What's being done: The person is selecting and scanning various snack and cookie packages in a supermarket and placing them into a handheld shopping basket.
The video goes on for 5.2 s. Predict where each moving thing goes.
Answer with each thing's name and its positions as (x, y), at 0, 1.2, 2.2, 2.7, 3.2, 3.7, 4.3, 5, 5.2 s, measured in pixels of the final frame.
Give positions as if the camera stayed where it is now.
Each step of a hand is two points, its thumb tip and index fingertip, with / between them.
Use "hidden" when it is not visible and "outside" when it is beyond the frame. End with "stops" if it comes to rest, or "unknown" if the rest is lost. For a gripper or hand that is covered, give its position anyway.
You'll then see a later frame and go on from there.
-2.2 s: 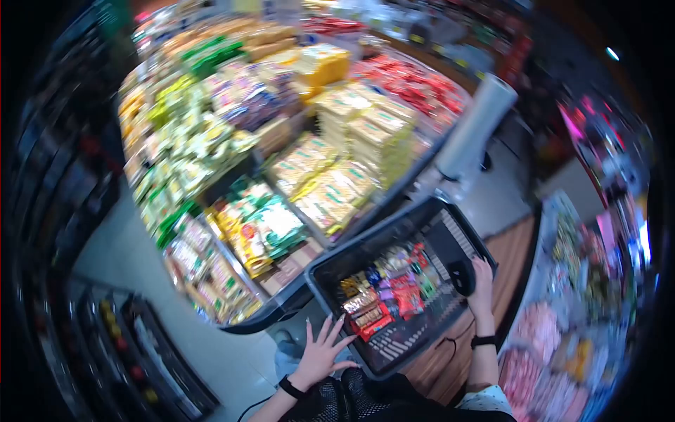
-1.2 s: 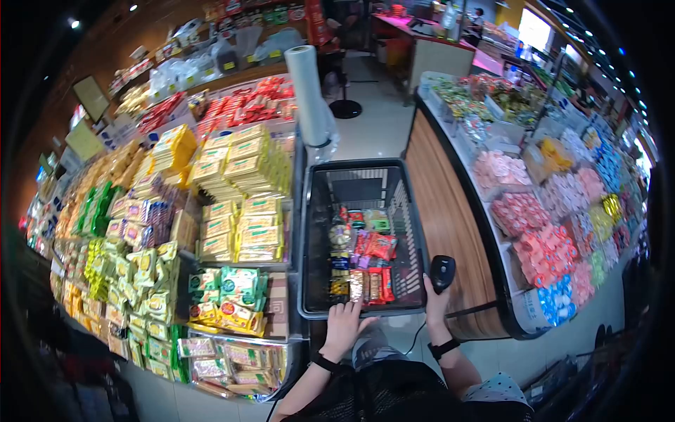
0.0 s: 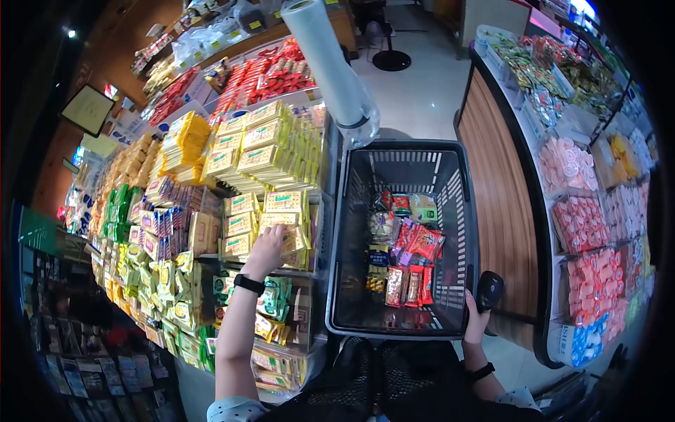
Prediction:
black shopping basket: (403, 241) (405, 216) (400, 232) (386, 244) (392, 246) (395, 246) (399, 244) (404, 229) (404, 228)
black barcode scanner: (488, 290) (489, 262) (485, 274) (469, 291) (473, 291) (482, 289) (488, 283) (488, 269) (489, 267)
pale yellow biscuit pack: (281, 241) (421, 245) (434, 274) stops
teal green cracker pack: (221, 294) (221, 294) (221, 294) (221, 294) (221, 294) (222, 295) (223, 293) (390, 263) (415, 270)
left hand: (284, 259)/(280, 230) (436, 246)/(421, 232) (356, 277)/(350, 260) (269, 305)/(239, 295) (276, 319)/(241, 295) (237, 306)/(213, 283) (244, 301)/(209, 282) (384, 279)/(387, 227) (409, 285)/(427, 247)
right hand: (469, 297)/(477, 289) (471, 270)/(477, 263) (469, 282)/(471, 273) (457, 294)/(450, 285) (461, 292)/(455, 285) (470, 293)/(461, 284) (475, 289)/(471, 281) (471, 279)/(472, 273) (473, 278)/(473, 272)

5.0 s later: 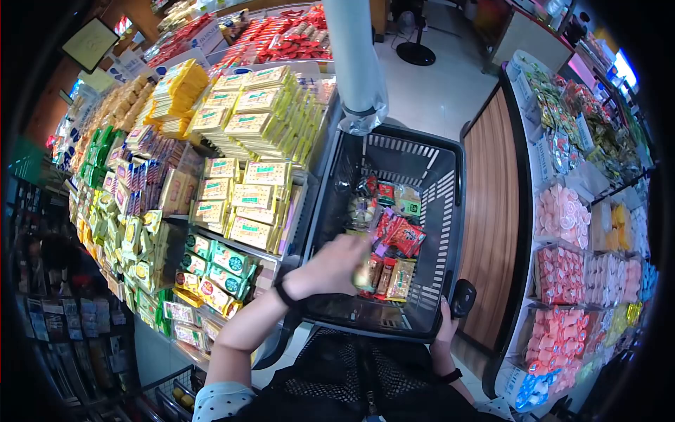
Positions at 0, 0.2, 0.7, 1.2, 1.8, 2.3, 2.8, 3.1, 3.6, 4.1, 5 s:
black shopping basket: (387, 232) (387, 231) (387, 235) (376, 254) (372, 260) (371, 256) (372, 253) (381, 242) (386, 232) (388, 232) hidden
black barcode scanner: (462, 298) (463, 295) (464, 299) (453, 320) (448, 325) (450, 324) (451, 319) (457, 305) (461, 296) (460, 297) hidden
teal green cracker pack: (364, 266) (387, 274) stops
yellow cracker pack with red circle: hidden hidden hidden hidden (183, 306) (179, 291) (176, 290) (265, 274) (370, 255) (364, 264) (365, 273)
left hand: (355, 285)/(371, 231) (378, 291)/(406, 257) (384, 299)/(400, 266) (248, 309)/(231, 289) (217, 307)/(187, 301) (185, 287)/(166, 293) (185, 293)/(159, 293) (265, 286)/(244, 250) (378, 266)/(362, 240) (376, 276)/(357, 245) (114, 207)/(103, 216)
right hand: (443, 303)/(445, 296) (444, 302)/(445, 295) (443, 306)/(447, 298) (437, 321)/(431, 311) (436, 324)/(424, 313) (436, 322)/(424, 312) (436, 320)/(427, 308) (441, 310)/(439, 300) stops

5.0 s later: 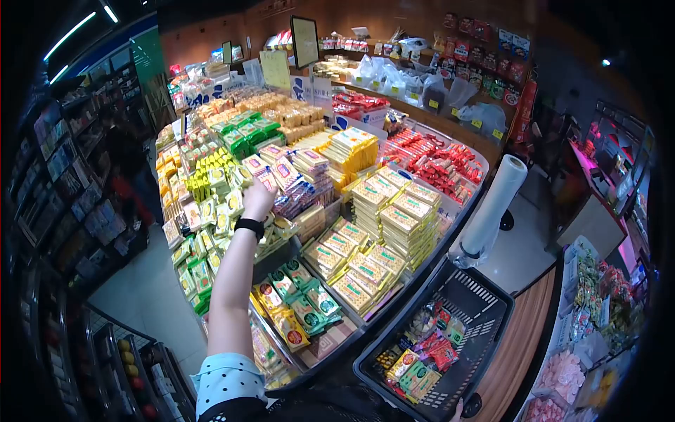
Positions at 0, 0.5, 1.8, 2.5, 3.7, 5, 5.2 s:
black shopping basket: hidden hidden (460, 327) (458, 325) (432, 347) (441, 333) (440, 333)
black barcode scanner: hidden hidden (488, 389) (485, 389) (469, 406) (478, 391) (478, 391)
purple striped cracker pack: (264, 181) (263, 172) (437, 318) (408, 335) (404, 343) stops
clear cracker pack with pink label: hidden hidden hidden hidden (222, 320) (234, 285) (228, 279)
left hand: (279, 188)/(256, 183) (279, 179)/(250, 168) (444, 331)/(436, 306) (411, 351)/(414, 329) (240, 323)/(211, 320) (247, 293)/(218, 274) (236, 287)/(219, 270)

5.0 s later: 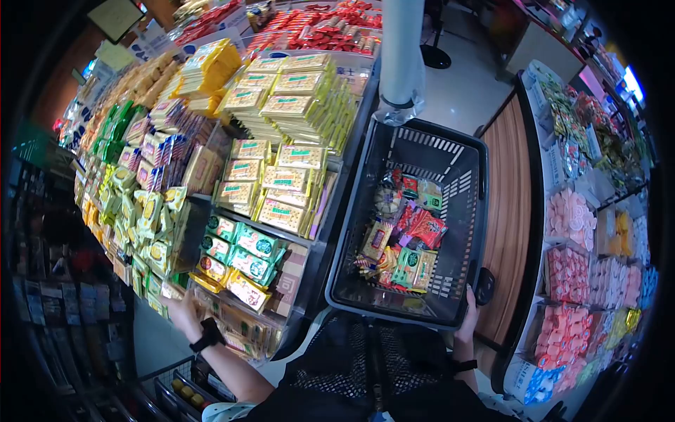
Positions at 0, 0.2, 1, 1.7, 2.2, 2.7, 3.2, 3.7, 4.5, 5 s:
black shopping basket: (411, 224) (410, 222) (408, 233) (410, 224) (412, 221) (413, 220) (414, 220) (420, 230) (407, 247) hidden
black barcode scanner: (484, 286) (484, 283) (483, 295) (484, 286) (485, 282) (485, 283) (485, 283) (487, 293) (481, 313) hidden
clear cracker pack with pink label: (174, 292) (163, 293) (196, 309) (200, 295) (194, 307) (204, 325) (396, 289) (403, 283) stops
left hand: (188, 291)/(157, 294) (175, 295)/(153, 290) (203, 298)/(176, 317) (211, 289)/(200, 294) (186, 309)/(193, 301) (217, 343)/(202, 315) (391, 287)/(412, 276) (396, 292)/(407, 272) (151, 243)/(131, 231) (126, 247)/(121, 251)

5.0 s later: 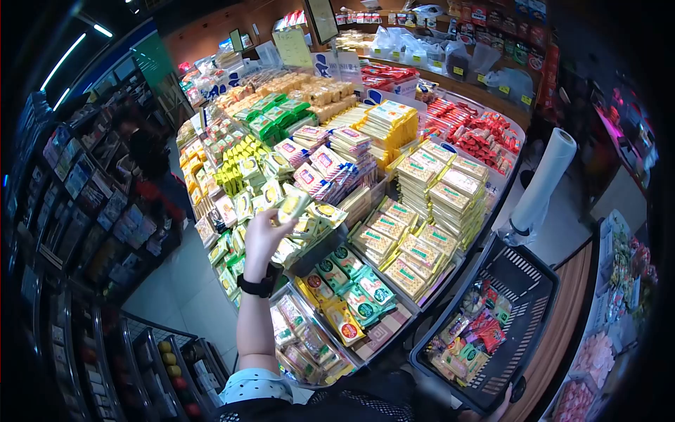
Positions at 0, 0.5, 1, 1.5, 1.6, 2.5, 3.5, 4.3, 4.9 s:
black shopping basket: hidden hidden hidden (498, 322) (498, 317) (495, 313) (481, 328) stops
black barcode scanner: hidden hidden hidden (528, 382) (529, 379) (525, 376) hidden hidden (516, 388)
pale lemon cookie packs: (292, 206) (274, 203) (276, 195) (402, 284) (439, 297) (476, 320) (474, 328) stops
bright green cracker pack: hidden hidden hidden hidden hidden hidden (239, 275) (241, 273) (361, 290)
left hand: (296, 221)/(279, 220) (280, 187)/(262, 199) (287, 196)/(271, 194) (422, 300)/(420, 293) (463, 302)/(466, 300) (485, 331)/(479, 307) (253, 278)/(229, 276) (257, 282)/(236, 281) (370, 316)/(346, 281)

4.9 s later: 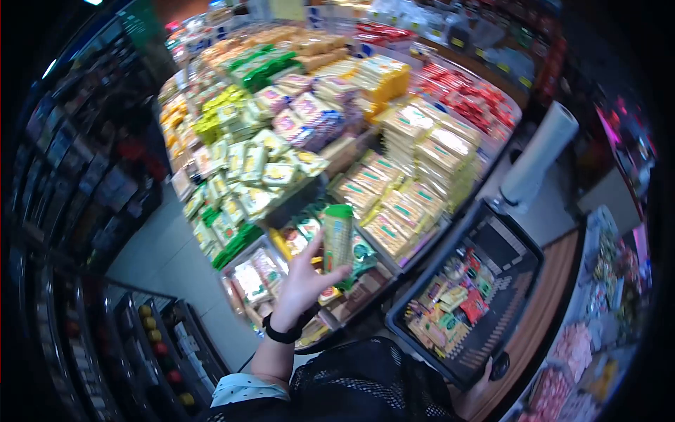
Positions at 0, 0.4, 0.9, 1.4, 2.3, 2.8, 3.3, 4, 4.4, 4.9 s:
black shopping basket: (466, 295) (476, 288) (479, 286) (481, 297) (451, 277) (455, 280) (459, 281) (481, 283) (496, 283) (499, 286)
black barcode scanner: (499, 366) (505, 357) (505, 355) (503, 363) hidden hidden hidden (509, 353) (514, 351) (516, 352)
bright green cracker pack: (337, 241) (497, 307) (470, 317) (462, 322) stops
clear pack of golden crackers: (202, 163) (202, 163) (202, 163) (202, 163) (202, 163) (191, 157) (179, 151) (502, 254) (487, 322) (491, 323)
left hand: (346, 270)/(322, 229) (482, 326)/(492, 293) (461, 319)/(464, 305) (461, 317)/(464, 296) (196, 168)/(198, 173) unknown
right hand: (490, 360)/(486, 350) (496, 355)/(495, 350) (495, 353)/(496, 349) (495, 361)/(490, 353) (476, 329)/(465, 324) unknown

